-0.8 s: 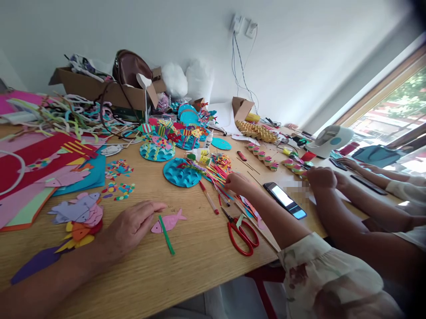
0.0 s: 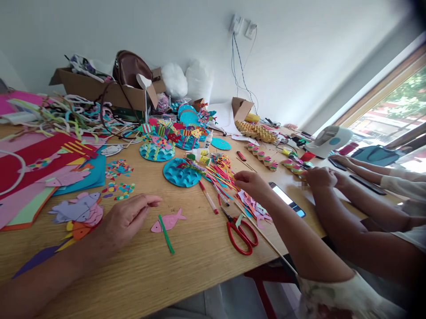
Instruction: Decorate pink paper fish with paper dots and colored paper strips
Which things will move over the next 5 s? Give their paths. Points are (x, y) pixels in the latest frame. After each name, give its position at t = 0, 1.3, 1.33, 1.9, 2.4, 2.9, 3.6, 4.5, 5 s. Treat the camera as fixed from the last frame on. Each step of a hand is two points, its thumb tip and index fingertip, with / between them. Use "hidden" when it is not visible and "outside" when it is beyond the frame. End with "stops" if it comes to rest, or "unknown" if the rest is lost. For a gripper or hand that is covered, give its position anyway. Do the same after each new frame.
yellow paper strip: hidden (182, 232) (182, 232) (185, 235) (174, 236) (171, 235) stops
left hand: (151, 207)/(160, 203) (181, 202)/(176, 209) (180, 202)/(176, 209) (179, 210)/(179, 211) (167, 210)/(162, 213) (161, 209)/(159, 214) stops
right hand: (235, 183)/(232, 183) (193, 234)/(182, 223) (194, 234)/(181, 221) (191, 238)/(177, 235) (180, 239)/(173, 245) (177, 241)/(169, 246) stops

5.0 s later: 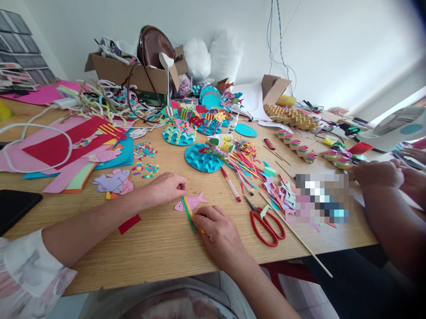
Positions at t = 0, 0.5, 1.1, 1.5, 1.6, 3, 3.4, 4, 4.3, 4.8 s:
left hand: (183, 191)/(181, 195) (183, 191)/(183, 193) (184, 191)/(183, 195) (187, 196)/(189, 199) (189, 224)/(197, 224) (187, 245)/(200, 237) (186, 246)/(200, 238) (171, 213)/(191, 208) stops
right hand: (199, 222)/(191, 226) (198, 223)/(189, 225) (195, 252)/(194, 243) (220, 214)/(213, 222) (211, 206)/(207, 215) (189, 194)/(187, 204) (188, 194)/(186, 203) (200, 214)/(193, 218) (205, 257)/(195, 240) (206, 252)/(197, 245)

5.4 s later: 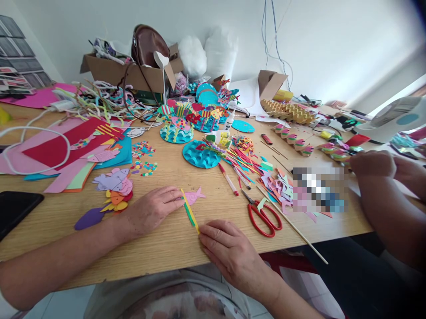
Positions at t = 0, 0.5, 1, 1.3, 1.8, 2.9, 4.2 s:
yellow paper strip: (191, 213) (193, 216) (193, 216) (193, 217) (192, 216) (196, 223) (195, 224)
left hand: (171, 206)/(187, 203) (172, 206)/(187, 202) (176, 216)/(189, 212) (182, 231)/(195, 226) (185, 233)/(197, 229) (189, 213)/(199, 218) (195, 224)/(197, 226)
right hand: (205, 249)/(196, 242) (208, 248)/(199, 237) (192, 193)/(187, 198) (187, 191)/(185, 199) (189, 193)/(186, 200) (207, 245)/(210, 250) (206, 240)/(208, 246)

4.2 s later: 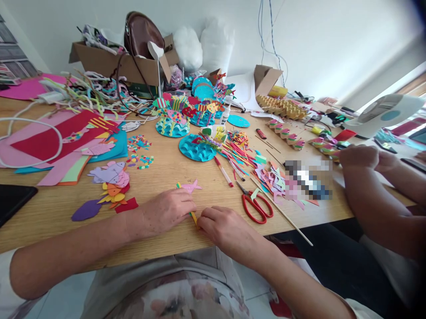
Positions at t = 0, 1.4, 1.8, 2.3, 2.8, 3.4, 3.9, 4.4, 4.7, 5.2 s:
yellow paper strip: (192, 214) (199, 211) (190, 208) (191, 207) (192, 208) (211, 199) (215, 194) (213, 200) stops
left hand: (192, 213)/(194, 216) (198, 212)/(196, 215) (173, 191)/(187, 194) (174, 199)/(189, 198) (173, 200)/(186, 200) (174, 200)/(186, 200) (181, 187)/(191, 187) (178, 188)/(193, 188) (175, 178)/(178, 178) (170, 177)/(182, 171)
right hand: (202, 228)/(205, 233) (203, 215)/(202, 216) (207, 212)/(203, 216) (210, 211)/(208, 215) (210, 209)/(208, 213) (225, 204)/(225, 209) (230, 200)/(229, 205) (232, 216)/(221, 218) (255, 184)/(249, 186) (257, 162)/(255, 164)

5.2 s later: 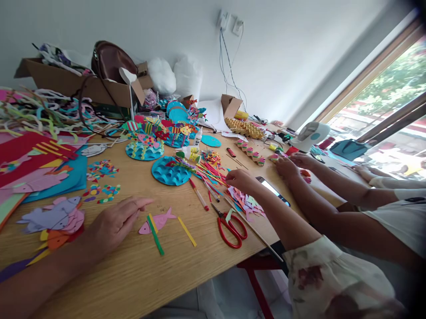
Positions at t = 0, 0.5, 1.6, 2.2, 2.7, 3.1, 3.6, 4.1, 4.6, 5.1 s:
short green paper strip: hidden hidden (177, 217) (170, 219) (162, 223) (158, 222) stops
left hand: (138, 211)/(153, 202) (141, 216)/(155, 207) (178, 209)/(173, 213) (172, 211)/(164, 218) (163, 212)/(158, 218) (154, 210)/(152, 215) stops
right hand: (228, 182)/(227, 184) (216, 177)/(217, 174) (180, 225)/(183, 223) (180, 227)/(172, 226) (170, 232)/(164, 231) (167, 234)/(166, 237) (165, 237)/(165, 239) stops

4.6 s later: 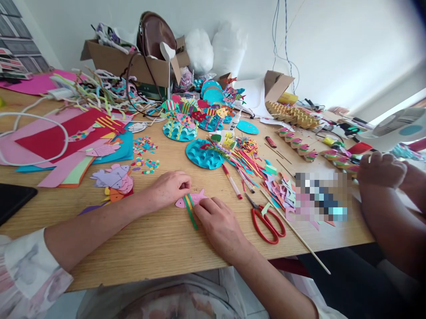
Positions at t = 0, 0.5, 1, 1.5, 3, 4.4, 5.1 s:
left hand: (188, 190)/(187, 194) (189, 189)/(187, 193) (189, 190)/(187, 193) (189, 190)/(186, 194) (187, 189)/(188, 193) (193, 237)/(201, 222) (192, 235)/(201, 222)
right hand: (197, 215)/(196, 217) (197, 216)/(196, 217) (197, 216)/(196, 218) (197, 216)/(196, 217) (200, 225)/(195, 223) (195, 199)/(190, 204) (194, 195)/(190, 200)

